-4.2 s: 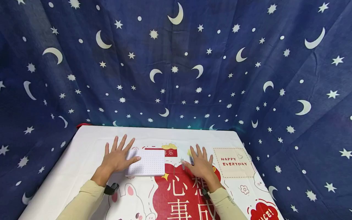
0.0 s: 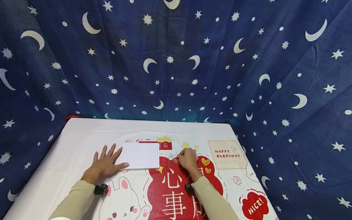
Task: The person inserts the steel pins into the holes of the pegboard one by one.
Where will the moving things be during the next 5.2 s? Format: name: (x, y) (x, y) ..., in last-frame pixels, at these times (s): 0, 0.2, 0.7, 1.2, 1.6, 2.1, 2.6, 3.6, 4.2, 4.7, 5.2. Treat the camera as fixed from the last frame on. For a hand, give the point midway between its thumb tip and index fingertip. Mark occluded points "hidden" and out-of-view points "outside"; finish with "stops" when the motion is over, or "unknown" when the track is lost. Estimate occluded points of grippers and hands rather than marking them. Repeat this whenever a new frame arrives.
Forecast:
steel pin: hidden hidden hidden (174, 156) (173, 156) (169, 146) (162, 144) (148, 141) (145, 142) stops
right hand: (179, 157) (177, 156) (177, 156) (175, 156) (175, 154) (170, 147) (164, 145) (148, 140) (145, 140) stops

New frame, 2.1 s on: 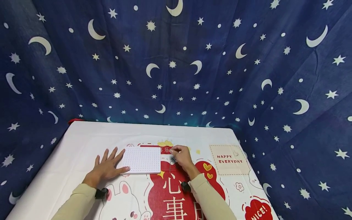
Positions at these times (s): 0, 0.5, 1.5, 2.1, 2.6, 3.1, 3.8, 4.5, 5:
steel pin: (171, 150) (164, 148) (150, 144) (147, 145) (146, 146) (145, 147) stops
right hand: (171, 151) (165, 149) (150, 144) (147, 143) (147, 144) (145, 145) stops

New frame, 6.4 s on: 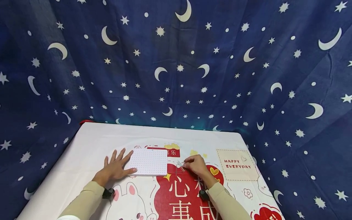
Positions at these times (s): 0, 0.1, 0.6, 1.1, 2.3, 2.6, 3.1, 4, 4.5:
steel pin: hidden hidden (181, 165) (180, 165) (176, 153) (172, 152) (167, 151) (163, 149) (161, 148)
right hand: (184, 165) (184, 166) (182, 168) (183, 167) (176, 154) (172, 154) (168, 153) (163, 147) (163, 144)

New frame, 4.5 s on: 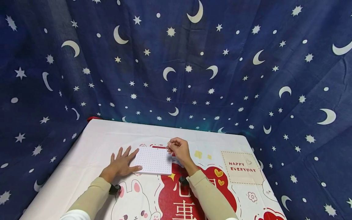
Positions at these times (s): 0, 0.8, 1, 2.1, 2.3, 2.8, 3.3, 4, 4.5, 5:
right hand: (169, 144) (166, 144) (164, 146) (164, 148) (163, 148) (163, 150) (163, 149) (182, 149) (192, 169) (193, 174)

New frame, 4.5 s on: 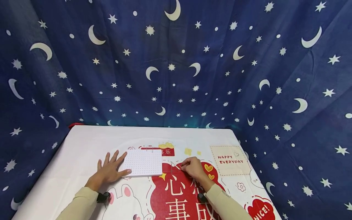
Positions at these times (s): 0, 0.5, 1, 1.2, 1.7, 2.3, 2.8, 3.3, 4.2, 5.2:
steel pin: (178, 167) (177, 168) (176, 168) (176, 167) (164, 157) (150, 156) (149, 152) (148, 152) (145, 154) (145, 153)
right hand: (182, 166) (183, 172) (182, 169) (181, 168) (166, 160) (150, 155) (149, 151) (149, 151) (145, 153) (145, 156)

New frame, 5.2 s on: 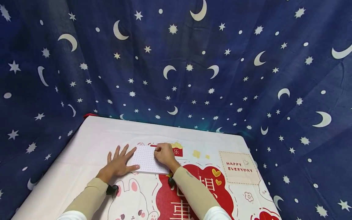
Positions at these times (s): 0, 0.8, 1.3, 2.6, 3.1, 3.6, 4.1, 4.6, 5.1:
steel pin: hidden hidden (181, 166) (180, 168) (177, 165) (173, 160) (169, 155) (167, 151) (164, 150)
right hand: (155, 154) (171, 154) (185, 168) (182, 172) (178, 168) (174, 159) (169, 153) (167, 150) (165, 149)

